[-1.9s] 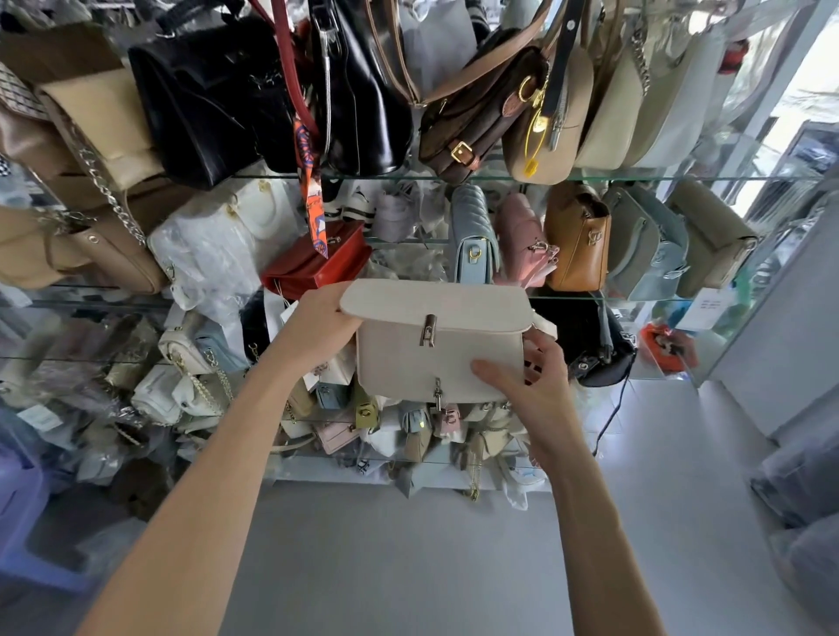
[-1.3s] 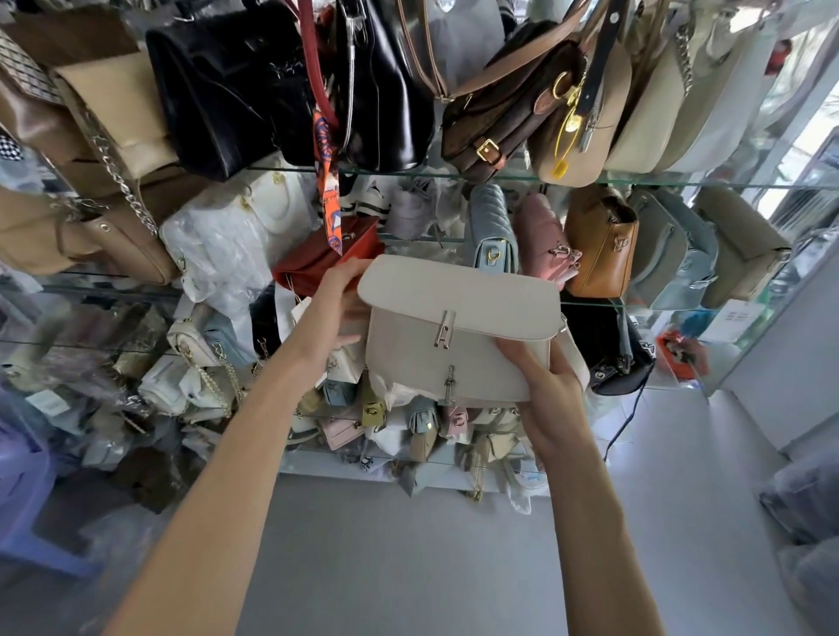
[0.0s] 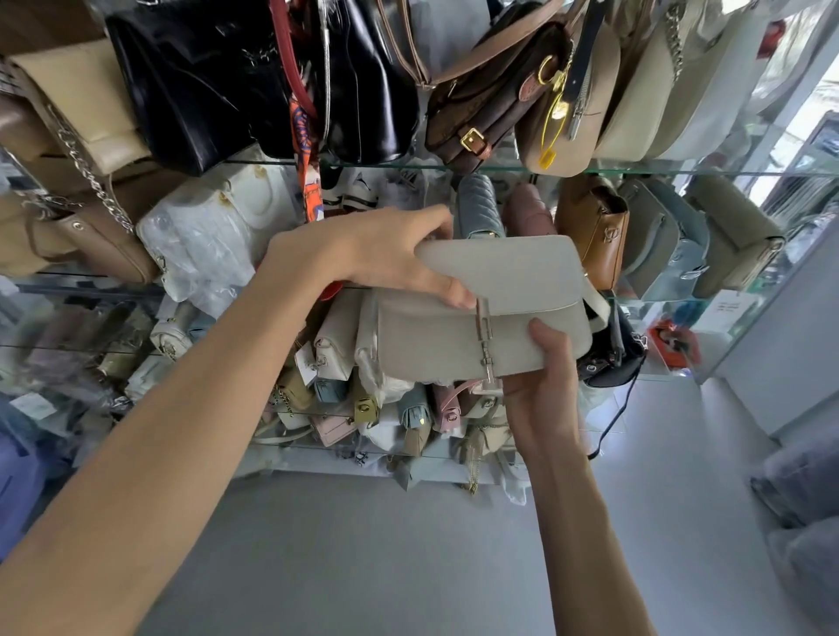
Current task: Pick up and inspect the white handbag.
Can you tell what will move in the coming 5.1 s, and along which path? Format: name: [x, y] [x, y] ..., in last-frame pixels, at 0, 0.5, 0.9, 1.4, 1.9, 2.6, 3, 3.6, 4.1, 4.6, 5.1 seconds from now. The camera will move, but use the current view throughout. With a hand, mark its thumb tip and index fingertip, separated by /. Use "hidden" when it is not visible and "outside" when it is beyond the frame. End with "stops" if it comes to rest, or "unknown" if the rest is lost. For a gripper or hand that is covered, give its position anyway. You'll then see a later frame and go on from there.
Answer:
white flap handbag: [481, 308] [453, 320] [460, 320] [471, 324] [482, 307] [483, 321] [455, 312] [470, 318] [481, 304] [482, 301] [449, 311]
left hand: [476, 306]/[449, 258] [463, 319]/[463, 275] [494, 316]/[490, 278] [490, 342]/[501, 279] [505, 327]/[517, 261] [511, 321]/[511, 270] [475, 319]/[490, 275] [426, 323]/[470, 273] [429, 239]/[475, 252] [410, 305]/[420, 271] [472, 308]/[469, 275]
right hand: [527, 322]/[525, 301] [493, 332]/[471, 327] [481, 347]/[483, 321] [503, 354]/[492, 324] [484, 383]/[486, 335] [477, 350]/[498, 321] [518, 336]/[494, 315] [553, 311]/[513, 317] [488, 327]/[475, 306] [501, 328]/[494, 311] [461, 353]/[469, 315]

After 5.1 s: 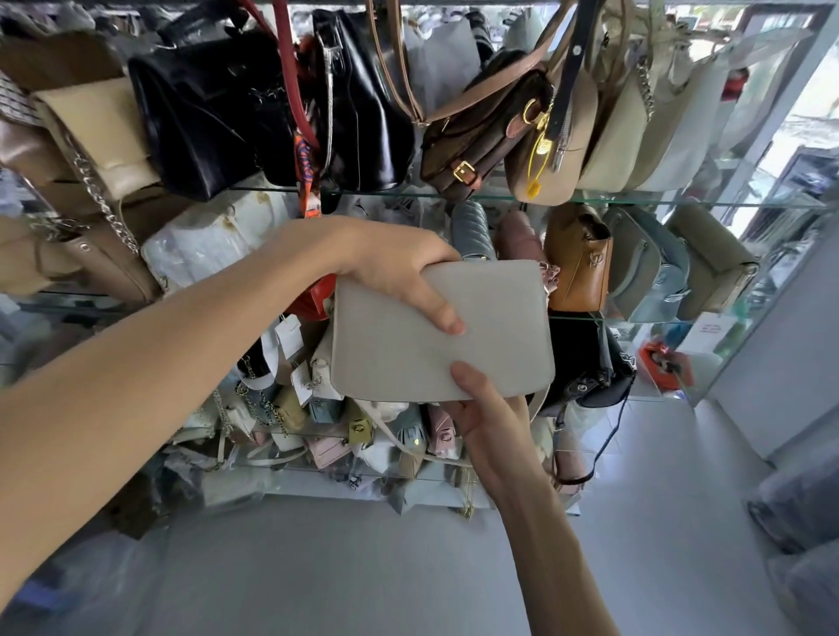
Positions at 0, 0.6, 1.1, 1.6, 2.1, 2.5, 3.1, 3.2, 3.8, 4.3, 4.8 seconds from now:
white flap handbag: [442, 330] [413, 333] [418, 324] [451, 360] [439, 340] [411, 346] [329, 331] [331, 311] [359, 242] [400, 237] [408, 236]
left hand: [462, 327]/[461, 297] [412, 338]/[430, 298] [371, 281]/[415, 296] [424, 284]/[457, 276] [432, 343]/[436, 315] [412, 347]/[416, 319] [357, 337]/[350, 312] [362, 317]/[338, 298] [380, 249]/[359, 261] [421, 242]/[392, 261] [431, 239]/[405, 244]
right hand: [453, 370]/[461, 335] [482, 356]/[455, 347] [496, 360]/[472, 369] [477, 373]/[455, 353] [440, 372]/[437, 337] [445, 366]/[448, 347] [435, 343]/[469, 333] [402, 348]/[436, 319] [342, 318]/[390, 256] [386, 296]/[422, 254] [400, 286]/[432, 259]

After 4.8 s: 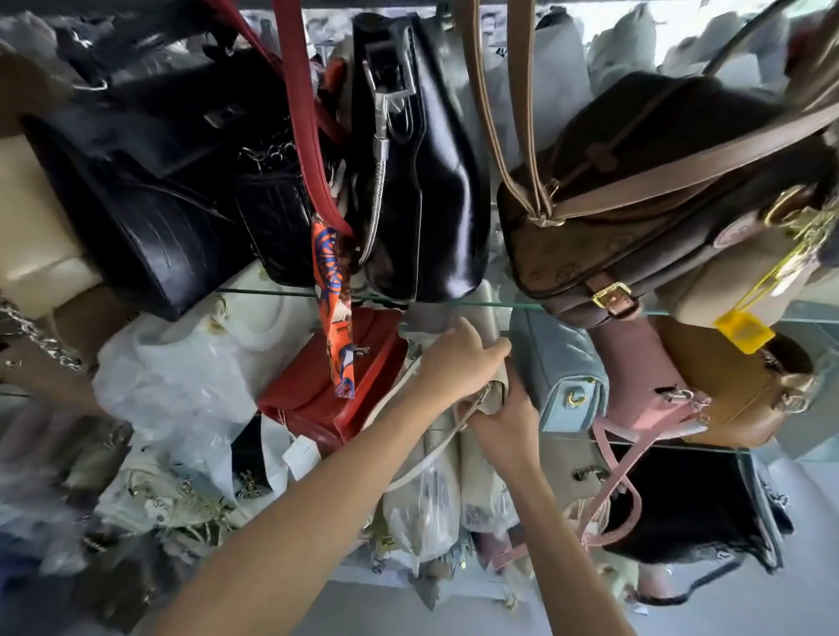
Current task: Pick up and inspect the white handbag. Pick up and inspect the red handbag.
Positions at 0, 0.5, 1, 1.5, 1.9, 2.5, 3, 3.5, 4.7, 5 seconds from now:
red flap handbag: [334, 380] [334, 380] [312, 389] [361, 386] [356, 396] [454, 461] outside outside outside outside
left hand: [504, 339]/[462, 336] [422, 321]/[421, 322] [333, 337]/[329, 332] [375, 387]/[362, 346] [347, 369]/[355, 347] [374, 367]/[357, 400] [613, 559]/[545, 466] [696, 600]/[621, 499] outside/[550, 563] outside/[522, 582]
right hand: [458, 402]/[499, 356] [491, 384]/[512, 332] [371, 360]/[363, 354] [386, 351]/[438, 341] [383, 404]/[407, 379] [463, 507]/[496, 464] [641, 613]/[647, 550] outside outside outside

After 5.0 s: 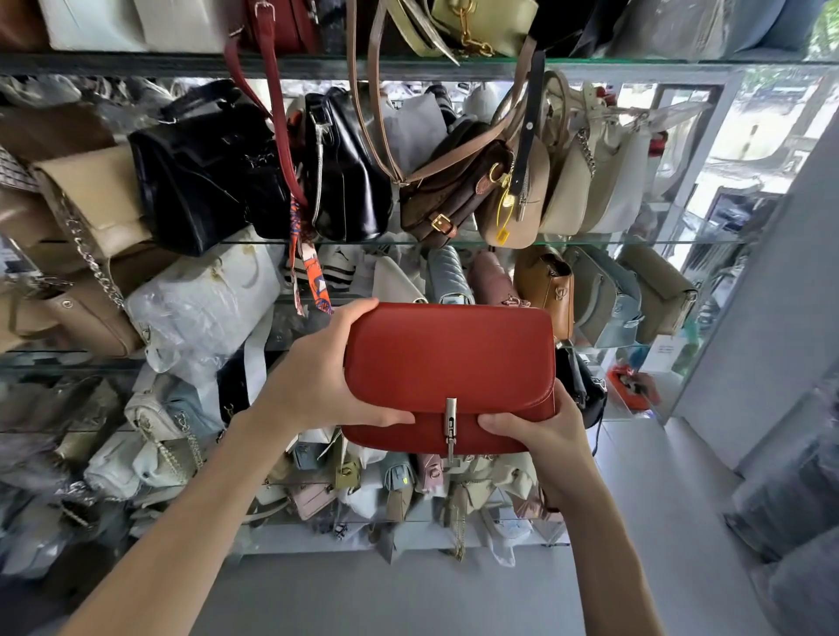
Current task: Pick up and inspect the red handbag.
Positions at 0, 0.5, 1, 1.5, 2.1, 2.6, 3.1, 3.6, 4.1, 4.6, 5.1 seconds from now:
red flap handbag: [448, 378] [469, 417] [423, 399] [417, 397] [418, 411] [418, 414] [400, 442] [388, 454] [385, 461] [378, 456] [376, 455]
left hand: [409, 425]/[378, 298] [404, 406]/[401, 348] [353, 307]/[378, 326] [347, 314]/[366, 322] [356, 336]/[369, 347] [352, 342]/[367, 355] [334, 375]/[348, 375] [300, 399]/[328, 400] [310, 400]/[324, 398] [297, 402]/[309, 401] [302, 400]/[312, 400]
right hand: [481, 431]/[504, 376] [524, 426]/[520, 419] [487, 437]/[500, 402] [457, 402]/[473, 368] [399, 426]/[415, 459] [371, 447]/[378, 434] [379, 456]/[381, 461] [494, 414]/[495, 414] [412, 467]/[403, 478] [419, 481]/[443, 498] [403, 487]/[381, 500]

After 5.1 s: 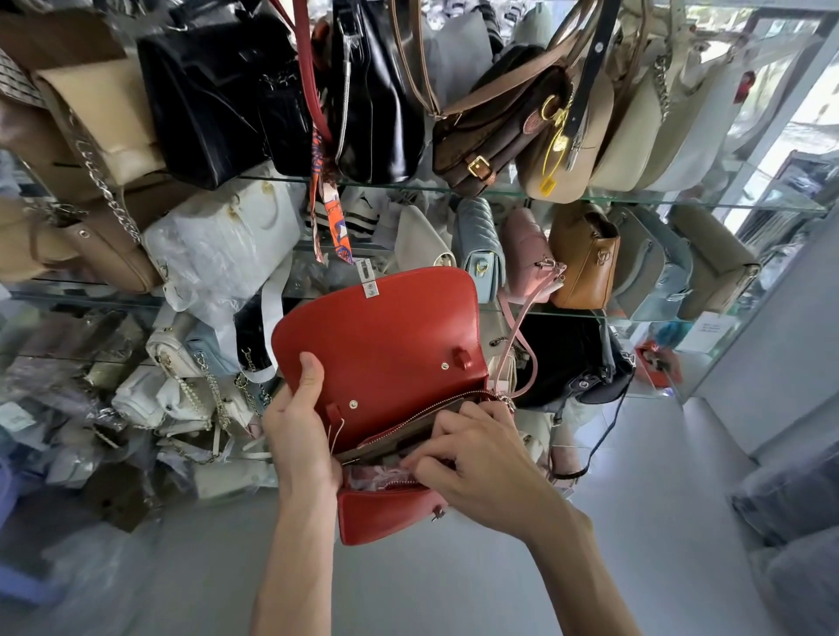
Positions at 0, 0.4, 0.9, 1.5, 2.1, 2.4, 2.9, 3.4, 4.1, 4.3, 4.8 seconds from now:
red flap handbag: [391, 413] [389, 408] [394, 414] [406, 366] [426, 347] [408, 361] [400, 366] [410, 375] [408, 388] [412, 387] [406, 389]
left hand: [316, 350]/[327, 351] [313, 350]/[321, 351] [324, 348]/[331, 349] [341, 349]/[362, 345] [374, 340]/[389, 333] [345, 343]/[370, 334] [316, 328]/[328, 324] [347, 339]/[362, 341] [335, 343]/[355, 344] [342, 347]/[362, 346] [334, 336]/[363, 349]
right hand: [418, 449]/[393, 459] [416, 448]/[393, 462] [428, 443]/[396, 457] [450, 385]/[457, 399] [492, 364]/[496, 391] [450, 377]/[432, 372] [405, 389]/[431, 421] [375, 426]/[410, 447] [401, 422]/[424, 437] [404, 435]/[431, 443] [466, 383]/[482, 391]

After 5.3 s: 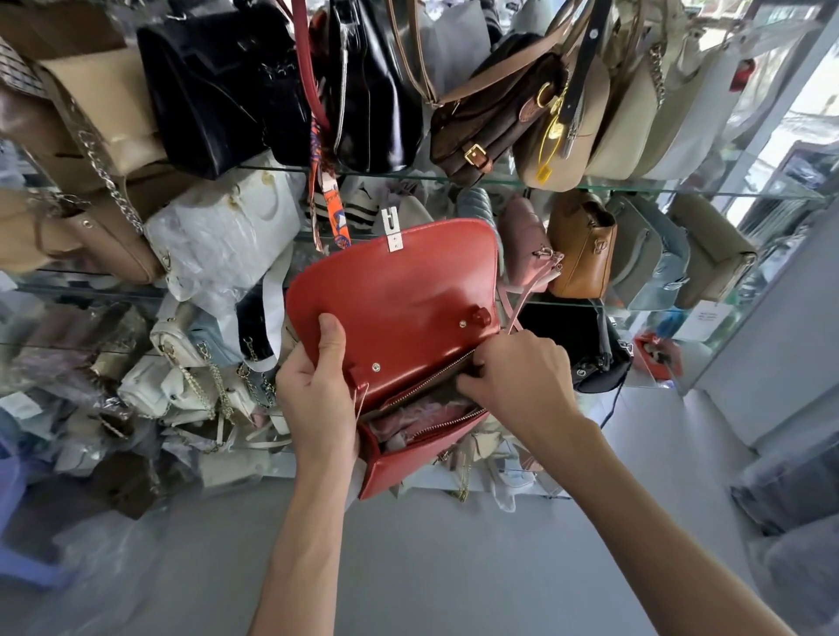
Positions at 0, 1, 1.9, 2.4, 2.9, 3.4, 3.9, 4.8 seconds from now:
red flap handbag: [400, 365] [386, 353] [407, 341] [403, 340] [385, 357] [370, 361] [369, 358] [422, 381]
left hand: [328, 314]/[353, 323] [311, 288]/[327, 292] [342, 302]/[366, 321] [344, 307]/[362, 306] [306, 306]/[320, 305] [285, 305]/[301, 307] [291, 294]/[307, 296] [366, 355]/[361, 395]
right hand: [463, 372]/[478, 369] [446, 379]/[464, 418] [419, 366]/[436, 392] [398, 406]/[418, 425] [442, 326]/[437, 325] [467, 358]/[466, 383] [470, 355]/[465, 376] [461, 324]/[477, 322]

